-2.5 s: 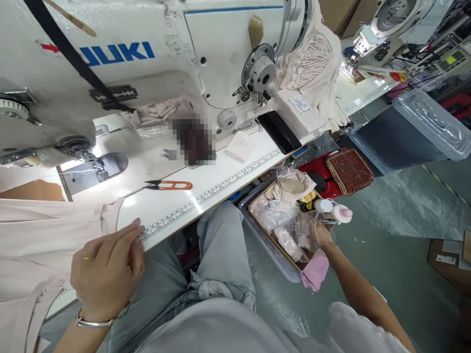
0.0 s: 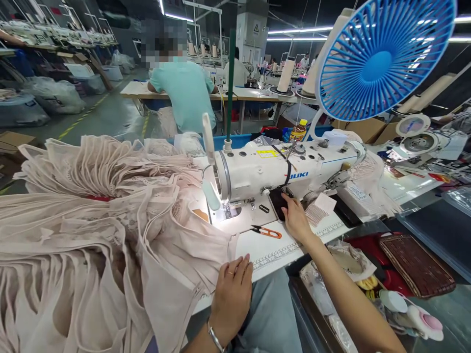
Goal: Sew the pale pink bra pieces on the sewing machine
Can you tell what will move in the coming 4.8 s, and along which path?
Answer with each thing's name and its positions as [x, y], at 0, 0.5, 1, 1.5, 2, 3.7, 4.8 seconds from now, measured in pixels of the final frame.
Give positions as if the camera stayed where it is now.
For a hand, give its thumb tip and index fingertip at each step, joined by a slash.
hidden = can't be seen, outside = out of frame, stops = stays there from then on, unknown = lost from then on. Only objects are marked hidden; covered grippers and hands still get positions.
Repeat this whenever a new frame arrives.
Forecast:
orange thread snips: [267, 231] [267, 231] [267, 231] [267, 230] [271, 219] stops
pale pink bra piece: [200, 245] [200, 245] [200, 245] [212, 249] [210, 238] [203, 226] [202, 227]
pink fastener tab: hidden hidden hidden hidden hidden [280, 231] [235, 226]
left hand: [245, 275]/[253, 265] [233, 288]/[243, 275] [179, 315]/[180, 301] [200, 248]/[204, 245] [157, 320]/[144, 331] [233, 243]/[237, 231] [226, 236]/[230, 225]
right hand: [284, 207]/[280, 197] [300, 205]/[294, 203] [290, 205]/[286, 200] [269, 234]/[264, 228] [225, 240]/[226, 239] [279, 222]/[278, 229] [240, 219]/[241, 222]

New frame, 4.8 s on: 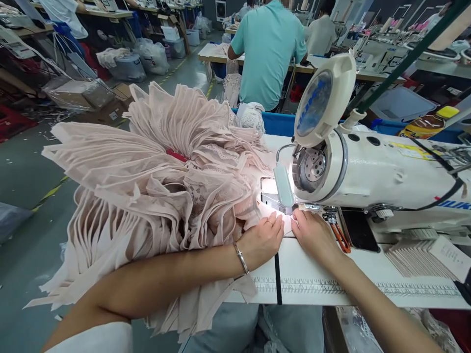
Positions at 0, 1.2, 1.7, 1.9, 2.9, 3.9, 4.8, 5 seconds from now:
pale pink bra piece: [250, 211] [249, 209] [249, 213] [251, 211] [249, 200] [249, 196] stops
pink fastener tab: [288, 225] [290, 223] [291, 220] [289, 218] [287, 215] stops
left hand: [277, 233]/[283, 222] [278, 235]/[287, 224] [286, 238]/[284, 237] [284, 230]/[287, 231] [273, 195]/[276, 196] stops
right hand: [297, 220]/[295, 223] [294, 217]/[293, 222] [301, 228]/[282, 216] [303, 224]/[283, 210] [306, 221]/[285, 209] stops

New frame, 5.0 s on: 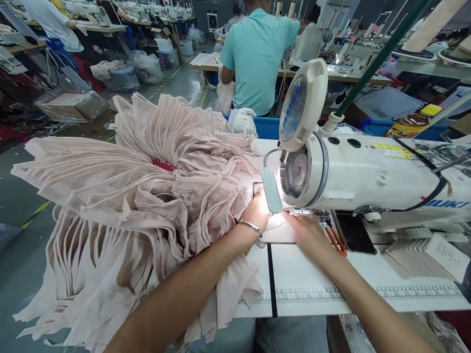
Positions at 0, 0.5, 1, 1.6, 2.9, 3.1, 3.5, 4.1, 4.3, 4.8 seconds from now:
left hand: [268, 202]/[268, 202] [266, 202]/[267, 202] [265, 218]/[261, 223] [265, 219]/[266, 227] [268, 226]/[270, 228] [269, 227]/[272, 230] [264, 227]/[272, 227] [266, 225]/[272, 225] [271, 230]/[272, 222] [271, 221]/[268, 218]
right hand: [302, 228]/[280, 213] [297, 226]/[279, 211] [286, 228]/[280, 220] [288, 225]/[280, 220] [296, 226]/[283, 228] [295, 228]/[281, 229] [294, 230]/[278, 232] [295, 228]/[277, 225] [296, 227]/[278, 222] [298, 226]/[277, 215]

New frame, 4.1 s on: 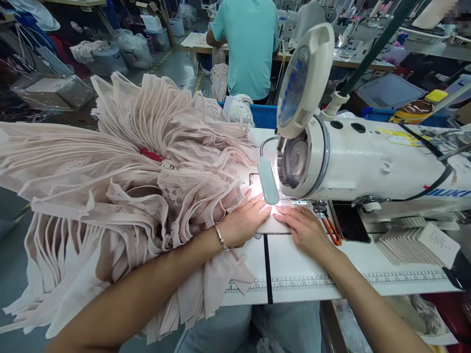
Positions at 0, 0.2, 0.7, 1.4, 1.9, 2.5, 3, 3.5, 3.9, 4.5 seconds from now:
pale pink bra piece: [235, 191] [234, 190] [233, 190] [234, 189] [233, 182] [234, 177] [234, 176] [232, 174] [231, 177] [238, 191]
left hand: [262, 216]/[268, 216] [268, 221]/[268, 213] [268, 213]/[265, 210] [267, 206]/[265, 203] [268, 205]/[265, 203] [267, 205]/[265, 200] [267, 205]/[264, 198] [267, 205]/[264, 193] [253, 193]/[251, 193] outside/[261, 350]
right hand: [291, 219]/[273, 216] [292, 218]/[274, 213] [294, 217]/[274, 206] [293, 212]/[281, 205] [295, 215]/[277, 205] [295, 215]/[277, 204] [284, 214]/[277, 203] [280, 214]/[278, 205] [292, 211]/[283, 207] outside/[243, 298]

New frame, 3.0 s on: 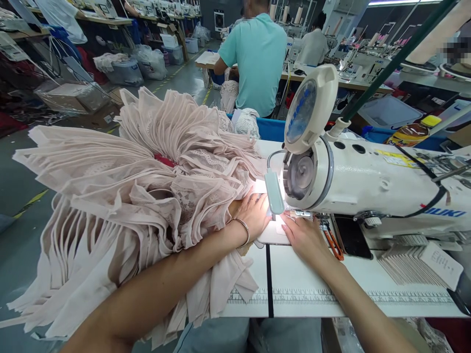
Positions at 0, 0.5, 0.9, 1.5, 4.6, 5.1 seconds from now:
pale pink bra piece: [241, 184] [240, 183] [239, 185] [231, 193] stops
left hand: [270, 215]/[268, 208] [270, 215]/[268, 203] [256, 202]/[255, 202] outside unknown
right hand: [286, 224]/[279, 214] [283, 225]/[280, 215] [294, 222]/[285, 218] outside/[248, 305] [263, 341]/[255, 317] [303, 295]/[290, 342]

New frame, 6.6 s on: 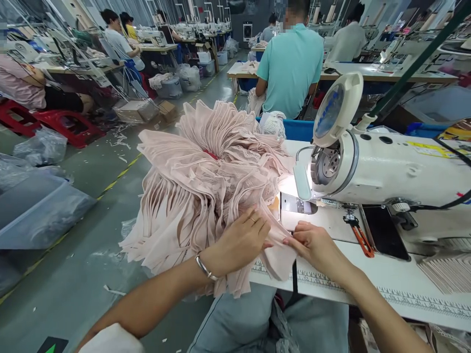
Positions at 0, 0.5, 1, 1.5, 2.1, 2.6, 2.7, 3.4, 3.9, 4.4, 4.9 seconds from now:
pale pink bra piece: [274, 245] [270, 217] [270, 210] [266, 206] [274, 209] [276, 211] [279, 217] [273, 210] [270, 208] [273, 209] [277, 213]
pink fastener tab: hidden hidden hidden [349, 266] [318, 217] [313, 225] [311, 224] [323, 219] [323, 219] [315, 220] [310, 225]
left hand: [273, 241]/[265, 239] [275, 244]/[293, 238] [281, 220]/[293, 215] [276, 212]/[280, 208] [301, 227]/[306, 223] [299, 230]/[306, 225] [303, 237]/[310, 229] [281, 242]/[287, 224] [298, 225]/[305, 221] [282, 217]/[295, 215] [299, 231]/[307, 224]
right hand: [283, 238]/[300, 254] [327, 231]/[319, 226] outside [374, 253]/[357, 248] [318, 222]/[320, 230] [319, 224]/[315, 224] [317, 222]/[315, 223] [278, 253]/[265, 235] [241, 269]/[235, 246] [323, 224]/[318, 223] [317, 218]/[315, 220]

